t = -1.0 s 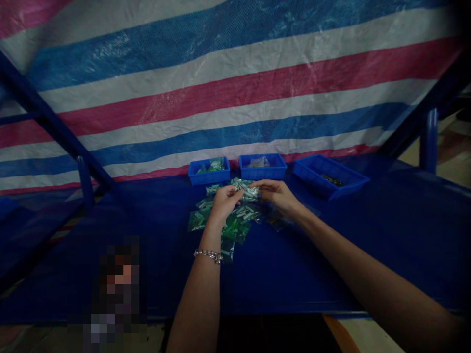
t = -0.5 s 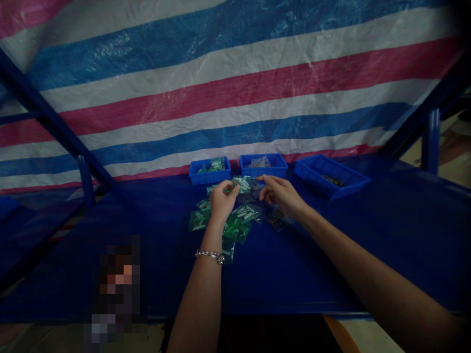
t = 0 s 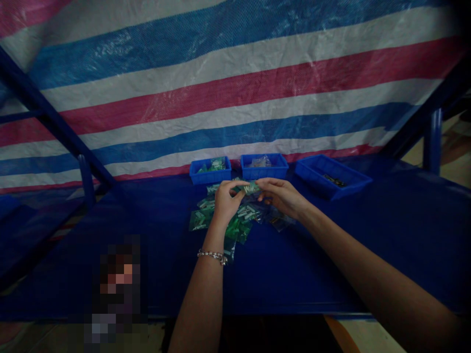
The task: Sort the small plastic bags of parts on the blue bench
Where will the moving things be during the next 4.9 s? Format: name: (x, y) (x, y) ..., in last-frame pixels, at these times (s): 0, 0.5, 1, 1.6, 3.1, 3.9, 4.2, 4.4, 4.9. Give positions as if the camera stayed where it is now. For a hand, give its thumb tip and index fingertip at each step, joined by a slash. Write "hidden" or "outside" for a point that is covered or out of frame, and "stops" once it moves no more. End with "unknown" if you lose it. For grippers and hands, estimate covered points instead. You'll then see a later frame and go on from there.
left hand: (244, 192)/(248, 185) (250, 185)/(248, 193) (247, 187)/(245, 189) (246, 186)/(247, 183) (245, 184)/(243, 185) (245, 189)/(251, 185) (240, 186)/(249, 178) (242, 179)/(243, 176) (253, 189)/(251, 189)
right hand: (259, 185)/(257, 185) (259, 189)/(257, 176) (260, 183)/(258, 170) (266, 171)/(256, 190) (262, 177)/(257, 181) (256, 188)/(252, 191) (255, 191)/(254, 191) stops

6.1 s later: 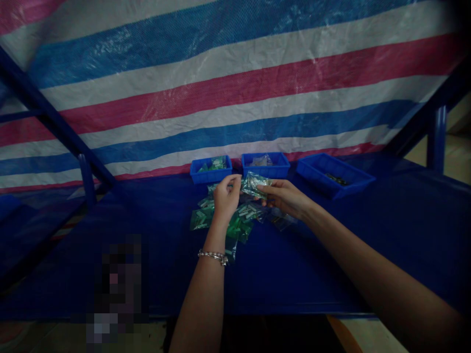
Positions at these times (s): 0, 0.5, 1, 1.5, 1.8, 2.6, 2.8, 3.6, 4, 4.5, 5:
small clear bag of green parts: (255, 184) (255, 184) (252, 186) (250, 182) (252, 184) (252, 182) (245, 179) (255, 189) (257, 186) (255, 185) (251, 182)
left hand: (240, 179)/(243, 177) (254, 189)/(252, 191) (250, 188)/(248, 186) (241, 185)/(246, 180) (242, 185)/(246, 172) (252, 187)/(251, 189) (244, 183)/(242, 185) (246, 189)/(256, 183) (257, 187)/(254, 192) (256, 189)/(254, 193) (249, 183)/(247, 187)
right hand: (256, 188)/(256, 191) (256, 191)/(255, 192) (256, 189)/(254, 186) (265, 174)/(252, 189) (257, 186)/(256, 190) (256, 189)/(254, 191) (258, 182)/(257, 186) (258, 188)/(257, 192) stops

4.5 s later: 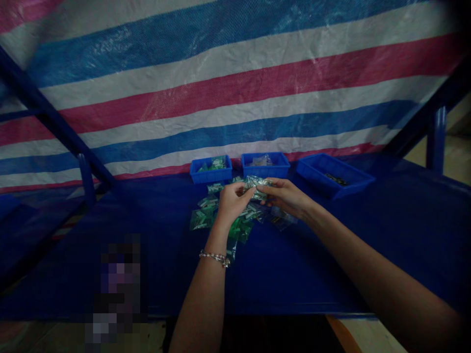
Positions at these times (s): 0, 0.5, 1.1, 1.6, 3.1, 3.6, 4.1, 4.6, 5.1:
small clear bag of green parts: (255, 185) (251, 182) (255, 184) (253, 183) (247, 177) (251, 181) (257, 188) stops
left hand: (256, 189)/(254, 193) (249, 183)/(247, 187) (246, 186)/(251, 182) (242, 184)/(249, 169) (243, 180)/(242, 180) (246, 183)/(249, 181) (248, 188)/(255, 185) (239, 178)/(241, 172) (255, 188)/(252, 188)
right hand: (258, 189)/(258, 188) (258, 186)/(257, 184) (266, 172)/(254, 188) (260, 184)/(258, 186) (258, 183)/(253, 186) (269, 170)/(253, 189) (261, 178)/(255, 190) (260, 183)/(260, 187) (259, 186)/(257, 188)

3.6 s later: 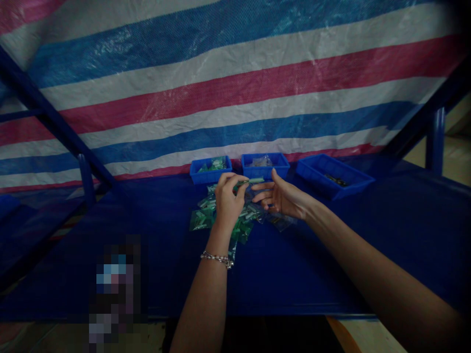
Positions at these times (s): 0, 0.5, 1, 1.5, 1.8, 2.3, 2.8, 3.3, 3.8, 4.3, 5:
left hand: (246, 183)/(249, 181) (249, 188)/(255, 185) (239, 178)/(241, 173) (255, 189)/(252, 189) (256, 190)/(254, 187) (246, 187)/(248, 181) (245, 190)/(252, 184) (240, 177)/(245, 177) (254, 188)/(252, 189) (250, 184)/(247, 186) (250, 190)/(249, 193)
right hand: (269, 170)/(253, 190) (261, 179)/(255, 190) (260, 183)/(260, 188) (259, 186)/(257, 189) (258, 188)/(257, 189) (262, 178)/(258, 184) (258, 186)/(257, 191) stops

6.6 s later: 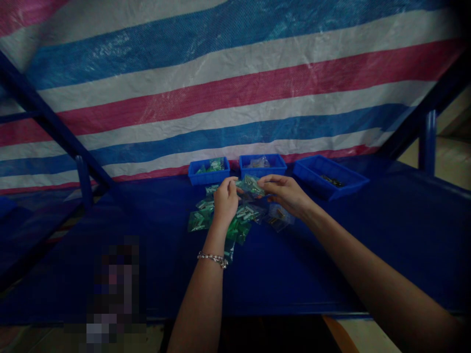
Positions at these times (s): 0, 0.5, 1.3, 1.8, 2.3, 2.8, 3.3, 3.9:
left hand: (234, 182)/(239, 179) (249, 185)/(247, 195) (249, 188)/(248, 192) stops
right hand: (259, 186)/(259, 184) (256, 192)/(253, 174) (254, 192)/(252, 181) (254, 190)/(251, 182) (253, 190)/(250, 190) (253, 191)/(248, 191) stops

